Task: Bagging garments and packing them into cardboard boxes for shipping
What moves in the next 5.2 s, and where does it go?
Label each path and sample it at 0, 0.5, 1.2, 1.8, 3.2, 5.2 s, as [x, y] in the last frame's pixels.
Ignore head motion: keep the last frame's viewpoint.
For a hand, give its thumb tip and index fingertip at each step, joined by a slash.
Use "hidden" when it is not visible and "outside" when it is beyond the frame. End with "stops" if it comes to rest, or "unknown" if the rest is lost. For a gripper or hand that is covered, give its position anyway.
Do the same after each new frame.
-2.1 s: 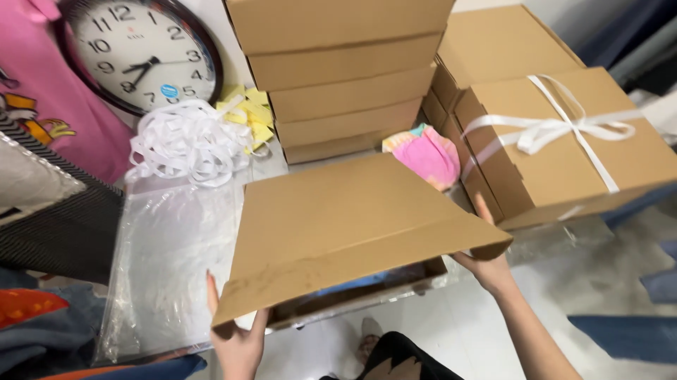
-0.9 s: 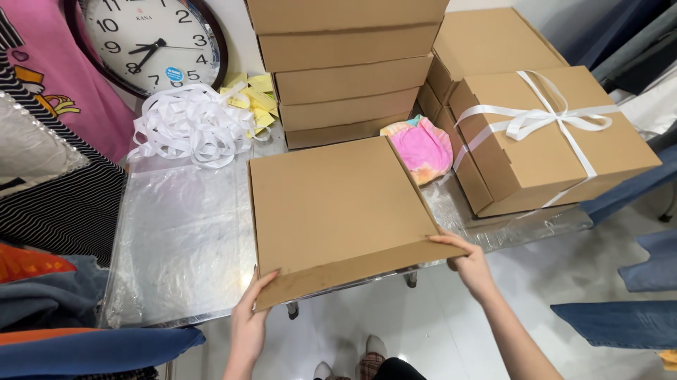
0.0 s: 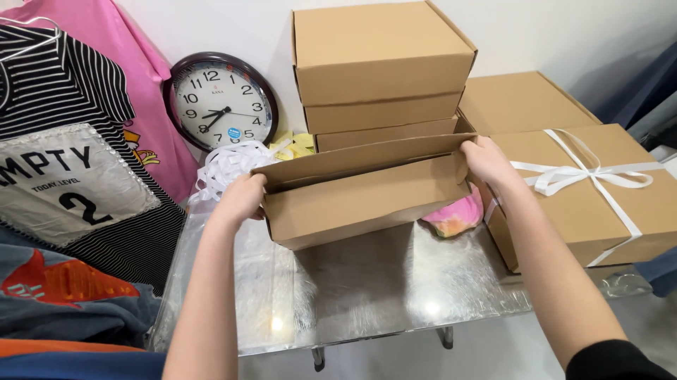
brown cardboard mailer box: [365, 192] [365, 191] [361, 191] [361, 196] [369, 268] [379, 304]
left hand: [265, 181]/[265, 189] [267, 190]/[273, 193] [261, 187]/[269, 173] [284, 183]/[270, 168] [346, 300]/[323, 276] unknown
right hand: [454, 155]/[448, 161] [461, 152]/[457, 165] [463, 150]/[448, 149] [461, 129]/[442, 138] [388, 290]/[401, 263] [493, 344]/[485, 321]

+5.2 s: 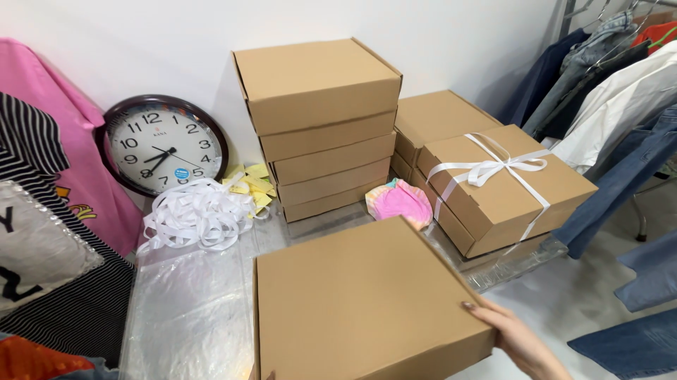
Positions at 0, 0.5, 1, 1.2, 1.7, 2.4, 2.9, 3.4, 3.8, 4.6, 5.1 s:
brown cardboard mailer box: [365, 306] [378, 151] [354, 48] [345, 42] [331, 40] [322, 88] stops
clear plastic bag: [190, 317] [190, 317] [190, 317] [190, 317] [190, 317] [190, 317] [190, 317] [191, 313] [199, 306] [238, 278] [259, 269]
right hand: [471, 309]/[459, 293] [522, 163]/[508, 156] [426, 35]/[428, 45] [413, 25]/[414, 37] [401, 26]/[400, 29] [340, 209]/[337, 195] [268, 294]/[264, 290] [263, 300]/[261, 292] [255, 284]/[263, 289] [325, 269]/[325, 274] [334, 288]/[334, 261]

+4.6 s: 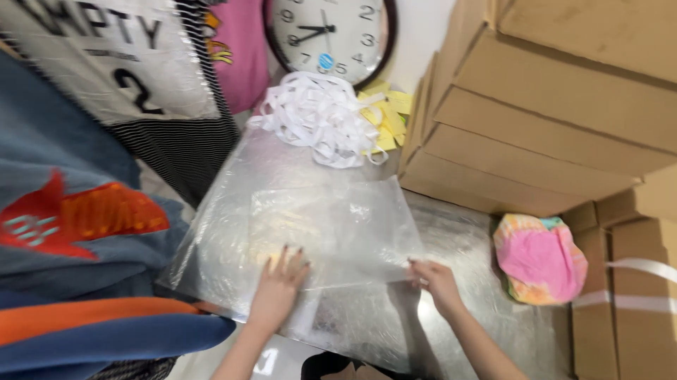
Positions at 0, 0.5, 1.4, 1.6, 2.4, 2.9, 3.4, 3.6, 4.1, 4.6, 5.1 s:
clear plastic bag: [328, 234] [356, 236] [361, 231] [364, 230] [367, 229] [378, 226] [384, 236] [381, 218] [394, 222] [415, 206] [413, 209]
left hand: [287, 285]/[308, 265] [391, 271]/[379, 256] [411, 259]/[400, 267] [411, 260]/[402, 268] [412, 263]/[403, 265] [415, 258]/[408, 259] [424, 267]/[417, 264] [428, 272]/[420, 260] [426, 264]/[422, 264] [414, 254]/[413, 262] [416, 254]/[414, 263]
right hand: [412, 267]/[408, 270] [409, 294]/[426, 263] [404, 295]/[415, 264] [406, 292]/[417, 261] [417, 288]/[421, 261] [424, 274]/[419, 276] [393, 253]/[378, 240] [381, 261]/[355, 216] [373, 246]/[356, 217] [537, 280]/[581, 294] [544, 260]/[556, 286]

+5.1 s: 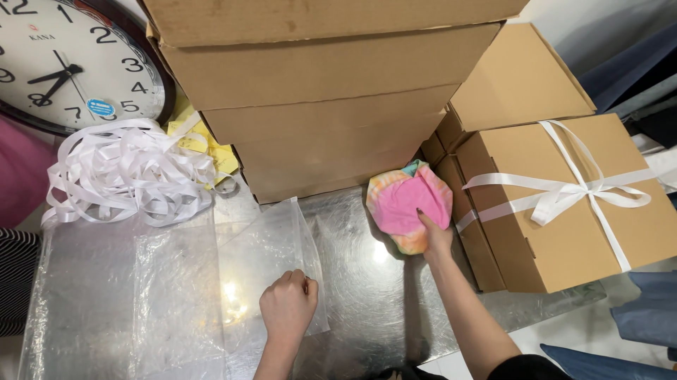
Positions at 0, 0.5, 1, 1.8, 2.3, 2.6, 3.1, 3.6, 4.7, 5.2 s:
clear plastic bag: [227, 285] [224, 285] [217, 292] [213, 292] [210, 292] [207, 294] [213, 297] [206, 312] [207, 303] [195, 289]
pink tie-dye garment: [410, 207] [359, 277] [358, 295] [365, 337] [368, 271] [342, 281] [332, 287] [314, 290] [278, 285] [277, 285]
left hand: [299, 283]/[299, 296] [301, 284]/[298, 294] [295, 291]/[292, 300] [291, 289]/[288, 300] [291, 291]/[290, 301] [291, 295]/[286, 302] [300, 295]/[298, 296] [301, 300]/[297, 305] [294, 321]/[290, 321] [242, 236]/[237, 234]
right hand: [419, 213]/[441, 226] [399, 270]/[424, 255] [342, 288]/[332, 243] [357, 336]/[340, 316] [371, 258]/[362, 248] [331, 262]/[331, 256] [314, 271]/[310, 258] [295, 272]/[282, 262] [266, 255]/[264, 251] [263, 266]/[273, 236]

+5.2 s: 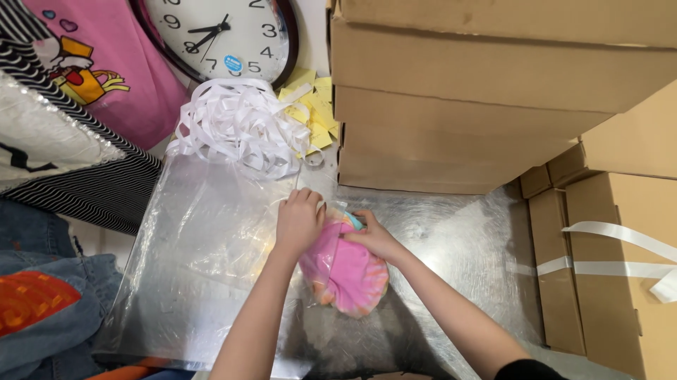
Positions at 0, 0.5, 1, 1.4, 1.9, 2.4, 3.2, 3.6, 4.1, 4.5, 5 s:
clear plastic bag: [270, 241] [273, 225] [272, 218] [272, 217] [264, 232] [261, 238] [243, 275] [240, 274] [242, 259] [251, 254] [249, 254]
pink tie-dye garment: [344, 262] [344, 264] [336, 269] [323, 266] [321, 262] [315, 260] [227, 239] [220, 234] stops
left hand: [324, 206]/[320, 204] [335, 206]/[337, 209] [354, 211]/[355, 211] [351, 205]/[352, 197] [274, 301]/[284, 315] [287, 306]/[299, 319] [312, 317]/[318, 331] [307, 321]/[316, 333] [276, 290]/[264, 271] [304, 271]/[295, 248] [306, 271]/[295, 247]
right hand: [338, 240]/[350, 215] [341, 249]/[366, 239] [343, 240]/[350, 229] [338, 236]/[340, 229] [363, 270]/[377, 268] [336, 286]/[338, 284] [236, 256]/[241, 250] [243, 250]/[246, 245] [336, 218]/[337, 222] [334, 220]/[337, 221] [296, 234]/[299, 204]

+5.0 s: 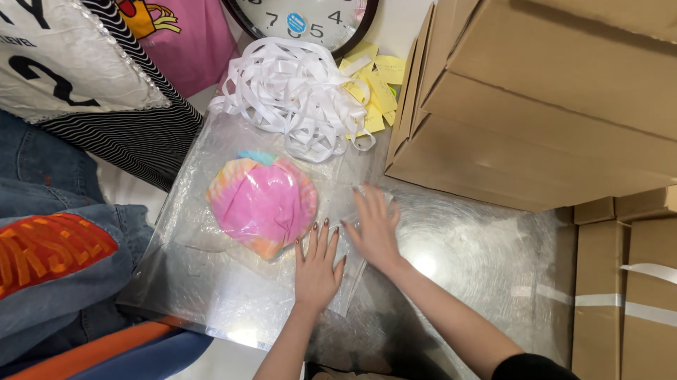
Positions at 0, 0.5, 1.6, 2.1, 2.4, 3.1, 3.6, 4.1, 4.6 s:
clear plastic bag: [291, 232] [291, 232] [295, 245] [327, 254] [322, 261] [301, 255] [297, 253] [294, 247] [298, 247]
pink tie-dye garment: [261, 204] [261, 204] [272, 209] [308, 220] [304, 230] [304, 246] [302, 246] [299, 241] [304, 240]
left hand: [345, 259]/[337, 232] [331, 234]/[317, 202] [286, 328]/[297, 290] [298, 336]/[313, 314] [285, 339]/[302, 323] [247, 305]/[262, 334] [285, 298]/[250, 282] [304, 285]/[292, 256] [315, 309]/[278, 262]
right hand: [344, 220]/[353, 189] [357, 226]/[365, 196] [378, 222]/[380, 236] [431, 258]/[417, 256] [394, 269]/[387, 238] [368, 238]/[373, 256] [349, 242]/[356, 219] [311, 279]/[299, 250] [352, 289]/[339, 242]

